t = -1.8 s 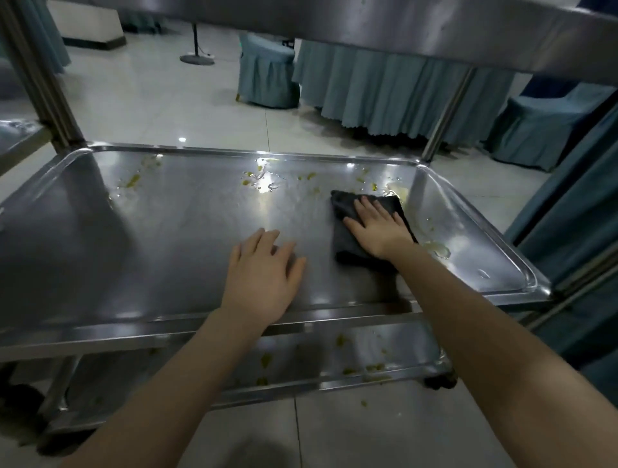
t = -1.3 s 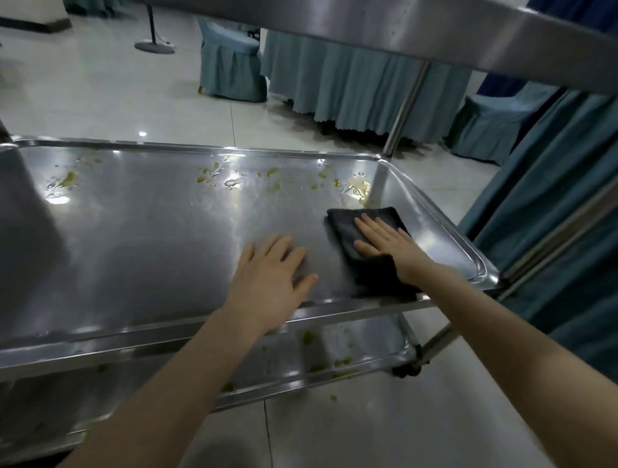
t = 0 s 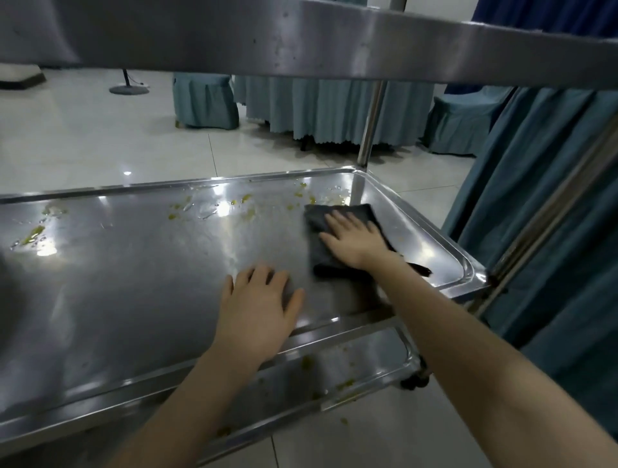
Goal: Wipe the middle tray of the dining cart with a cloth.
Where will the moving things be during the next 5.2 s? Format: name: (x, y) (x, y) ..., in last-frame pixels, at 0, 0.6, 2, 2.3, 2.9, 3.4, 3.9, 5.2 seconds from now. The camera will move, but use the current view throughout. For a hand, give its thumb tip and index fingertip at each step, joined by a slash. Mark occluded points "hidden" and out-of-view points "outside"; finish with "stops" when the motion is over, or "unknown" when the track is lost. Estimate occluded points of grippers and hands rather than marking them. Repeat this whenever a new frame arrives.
dark grey cleaning cloth: (348, 240) (322, 242) (360, 309) (447, 295) (385, 317) (338, 328) (187, 368) outside
left hand: (299, 290)/(288, 282) (211, 311)/(213, 287) (284, 333)/(273, 307) (276, 365)/(269, 321) (163, 396)/(160, 356) (53, 431)/(55, 374) outside outside
right hand: (323, 233)/(329, 214) (297, 236)/(306, 214) (354, 327)/(351, 297) (447, 296)/(445, 280) (377, 325)/(380, 303) (329, 348)/(335, 316) (176, 390)/(187, 352) outside

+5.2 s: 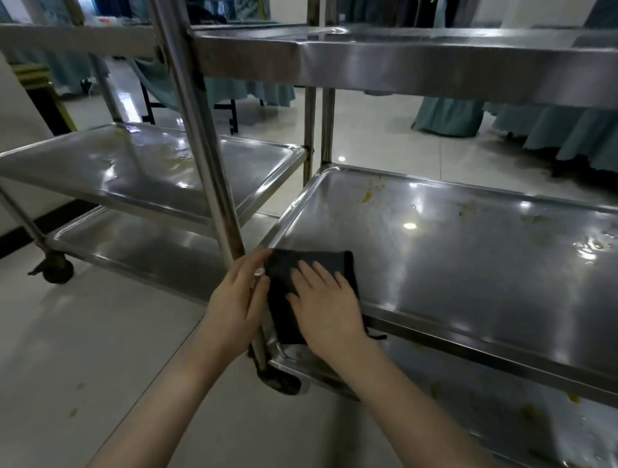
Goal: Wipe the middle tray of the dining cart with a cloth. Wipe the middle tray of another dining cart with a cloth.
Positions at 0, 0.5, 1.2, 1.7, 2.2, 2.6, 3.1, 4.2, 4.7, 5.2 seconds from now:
dark grey cleaning cloth: (311, 292) (301, 234) (312, 249) (322, 235) (447, 255) (450, 262) (525, 309) hidden hidden hidden
left hand: (267, 278)/(272, 251) (283, 256)/(281, 226) (294, 250)/(295, 227) (301, 230)/(298, 208) (324, 249)/(326, 229) (321, 251)/(319, 229) (454, 286)/(461, 261) unknown
right hand: (291, 291)/(295, 264) (283, 224)/(285, 203) (295, 243)/(296, 221) (302, 228)/(305, 209) (421, 240)/(434, 224) (427, 251)/(437, 232) (489, 292)/(506, 266) unknown

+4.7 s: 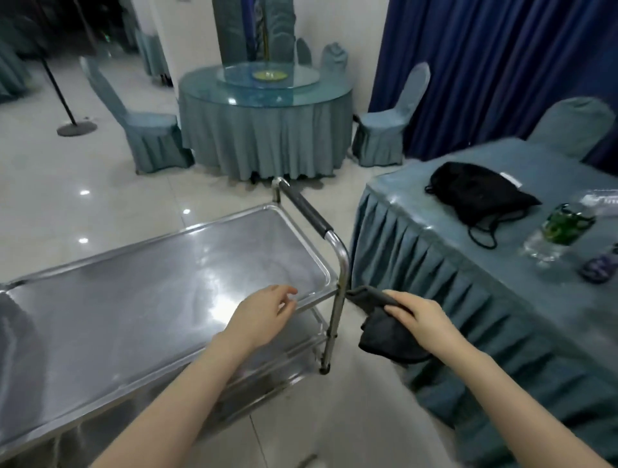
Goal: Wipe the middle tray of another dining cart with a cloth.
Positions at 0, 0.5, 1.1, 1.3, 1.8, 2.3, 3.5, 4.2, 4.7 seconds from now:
dark grey cleaning cloth: (389, 327) (396, 205) (375, 153) (357, 142) (283, 116) (178, 127) (143, 215) (212, 273) (230, 278)
left hand: (293, 298)/(297, 291) (328, 190)/(327, 187) (331, 153)/(328, 153) (315, 142)/(311, 143) (248, 119)/(243, 120) (151, 147)/(142, 151) (199, 200)/(203, 206) (250, 261)/(255, 264) (256, 257)/(257, 262)
right hand: (386, 307)/(381, 293) (392, 193)/(384, 188) (372, 142)/(367, 145) (352, 132)/(348, 135) (276, 108)/(271, 110) (170, 123)/(168, 128) (147, 215)/(153, 223) (218, 271)/(220, 272) (238, 273)/(244, 282)

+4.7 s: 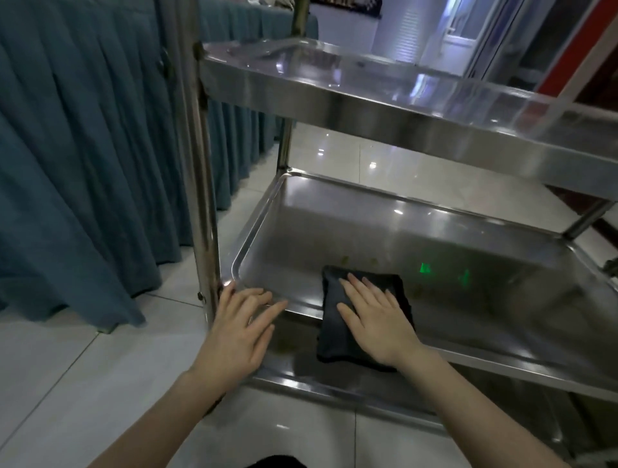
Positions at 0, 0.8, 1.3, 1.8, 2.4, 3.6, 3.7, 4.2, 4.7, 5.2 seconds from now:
dark grey cleaning cloth: (363, 315) (350, 255) (326, 268) (310, 283) (316, 253) (417, 279) (417, 263) (442, 305) (489, 336) (490, 309)
left hand: (270, 323)/(281, 301) (260, 310)/(269, 300) (253, 312)/(261, 296) (249, 314)/(260, 297) (244, 314)/(256, 299) (343, 281)/(337, 261) (343, 283)/(337, 263) (358, 282)/(338, 264) (430, 298)/(397, 280) (460, 309)/(438, 290)
right hand: (341, 303)/(342, 275) (325, 249)/(332, 227) (303, 264)/(301, 237) (287, 281)/(278, 252) (299, 254)/(292, 230) (393, 268)/(399, 248) (396, 251)/(405, 237) (417, 295)/(420, 270) (466, 329)/(454, 293) (469, 298)/(461, 272)

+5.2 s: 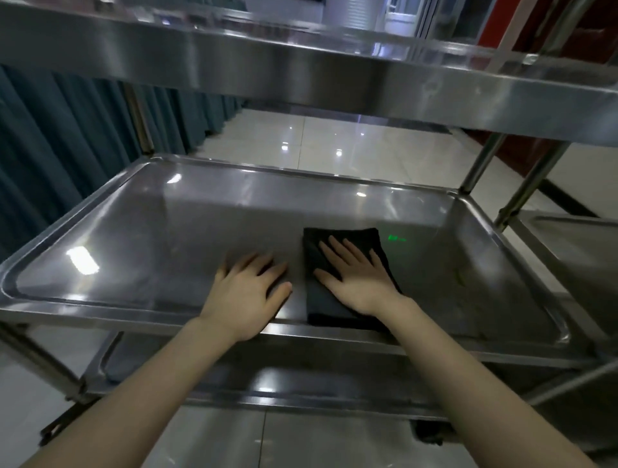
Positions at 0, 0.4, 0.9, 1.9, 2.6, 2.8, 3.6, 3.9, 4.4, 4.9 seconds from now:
dark grey cleaning cloth: (348, 277) (367, 247) (400, 284) (450, 288) (507, 307) (505, 284) (457, 246) (363, 242) (433, 268) (520, 303)
left hand: (290, 282)/(284, 264) (312, 277)/(301, 264) (348, 286)/(321, 267) (387, 296)/(376, 273) (393, 298)/(379, 274) (396, 301)/(380, 273) (384, 296)/(371, 277) (342, 281)/(335, 270) (331, 294)/(321, 272) (337, 294)/(327, 276)
right hand: (318, 269)/(322, 241) (338, 235)/(349, 216) (370, 274)/(376, 243) (425, 275)/(426, 249) (477, 294)/(478, 267) (474, 268)/(483, 248) (432, 233)/(446, 220) (339, 237)/(342, 216) (403, 257)/(414, 236) (488, 291)/(501, 270)

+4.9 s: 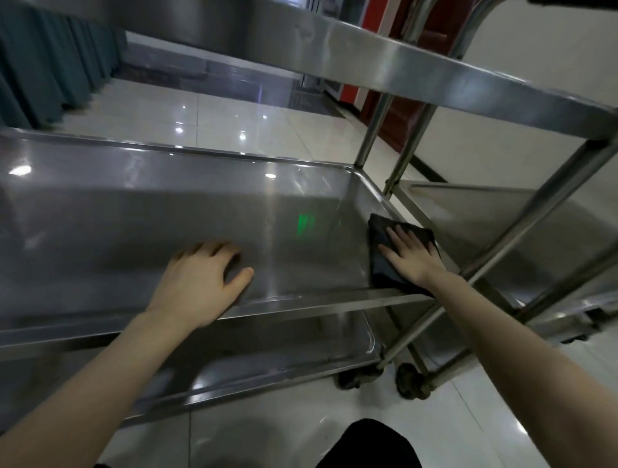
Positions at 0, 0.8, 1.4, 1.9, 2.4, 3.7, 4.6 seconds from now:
dark grey cleaning cloth: (404, 254) (389, 289) (399, 290) (400, 287) (240, 300) outside (59, 293)
left hand: (249, 269)/(237, 255) (249, 270)/(235, 257) (250, 270)/(234, 257) (143, 303)/(146, 279) (60, 324)/(78, 295) outside outside
right hand: (381, 248)/(389, 230) (371, 300)/(372, 271) (386, 305)/(384, 276) (392, 301)/(390, 267) (232, 328)/(226, 291) outside (17, 294)/(29, 251)

